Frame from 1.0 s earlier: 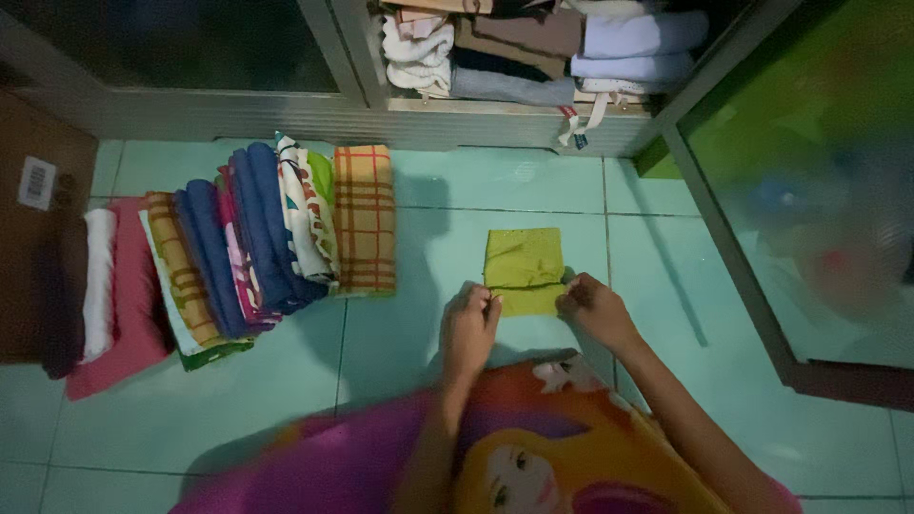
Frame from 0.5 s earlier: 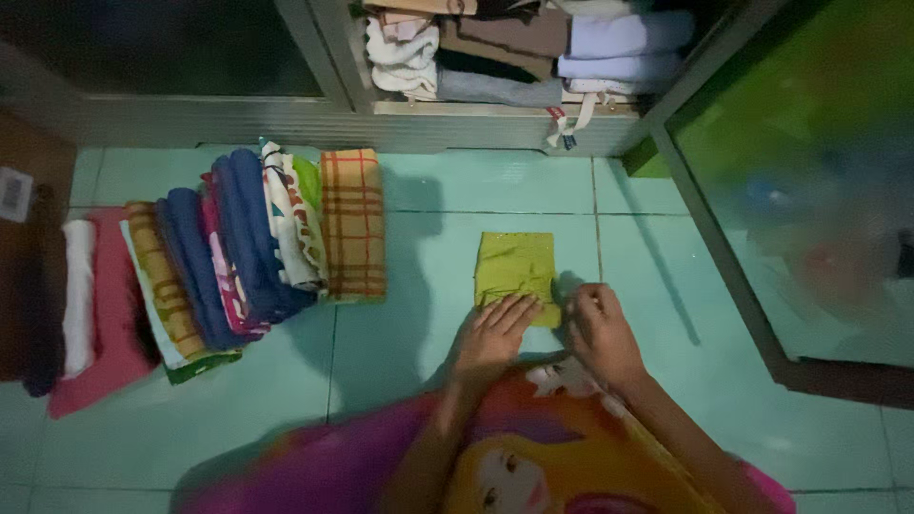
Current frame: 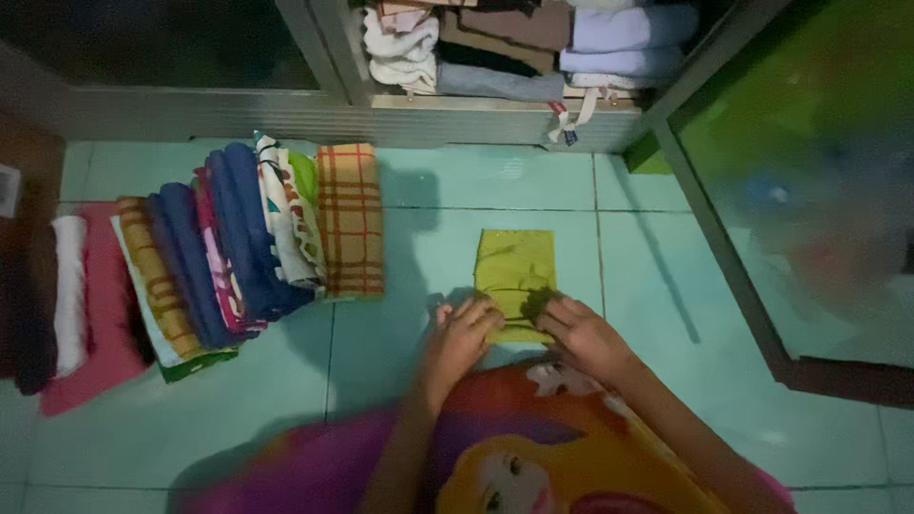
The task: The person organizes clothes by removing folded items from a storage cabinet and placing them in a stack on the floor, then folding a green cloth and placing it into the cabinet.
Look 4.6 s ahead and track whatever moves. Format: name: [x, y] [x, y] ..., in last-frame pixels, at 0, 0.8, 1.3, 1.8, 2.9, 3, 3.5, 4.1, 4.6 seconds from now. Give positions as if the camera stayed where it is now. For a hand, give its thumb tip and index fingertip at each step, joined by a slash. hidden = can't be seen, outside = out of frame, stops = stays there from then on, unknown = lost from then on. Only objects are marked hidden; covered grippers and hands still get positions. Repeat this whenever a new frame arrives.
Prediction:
small green cloth: [516, 283] [517, 276] [518, 275] [519, 279] [516, 279] [524, 278] [533, 270] [534, 278] [538, 282]
left hand: [488, 342]/[497, 321] [492, 303]/[477, 289] [507, 333]/[526, 304] [506, 331]/[509, 295] [512, 319]/[514, 289] [514, 307]/[514, 280] [510, 277]/[507, 250] [523, 292]/[510, 280] [529, 284]/[524, 288]
right hand: [550, 345]/[540, 324] [552, 301]/[561, 307] [557, 329]/[547, 304] [555, 323]/[558, 297] [540, 316]/[546, 285] [549, 304]/[550, 272] [546, 273]/[554, 258] [548, 282]/[553, 267] [542, 246]/[537, 256]

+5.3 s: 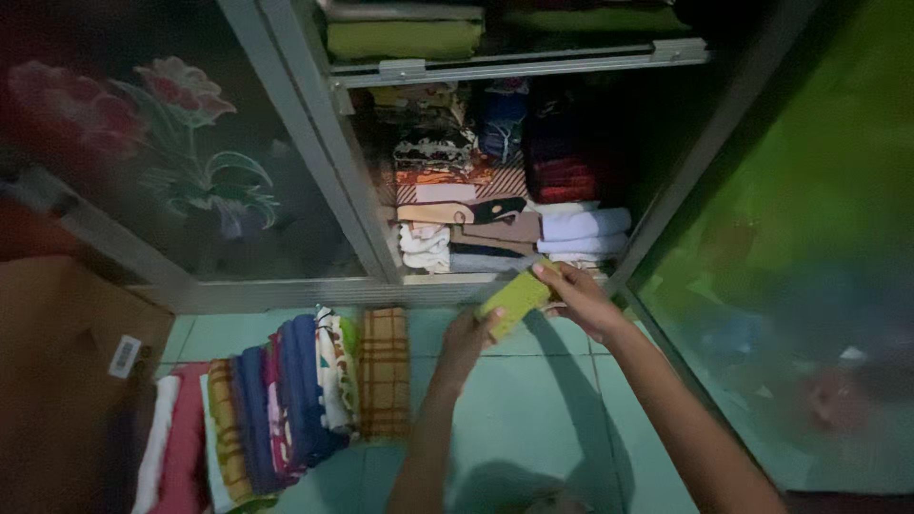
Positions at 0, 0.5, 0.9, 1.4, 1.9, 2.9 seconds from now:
small green cloth: [517, 300] [527, 243] [508, 234] [506, 221] [511, 219] [522, 216]
left hand: [502, 312]/[501, 321] [497, 239]/[494, 239] [489, 242]/[471, 216] [491, 216]/[492, 201] [497, 223]/[502, 197] [504, 252]/[504, 208]
right hand: [537, 269]/[534, 280] [549, 245]/[550, 238] [526, 227]/[539, 216] [512, 238]/[498, 209] [510, 224]/[508, 204] [531, 290]/[523, 260]

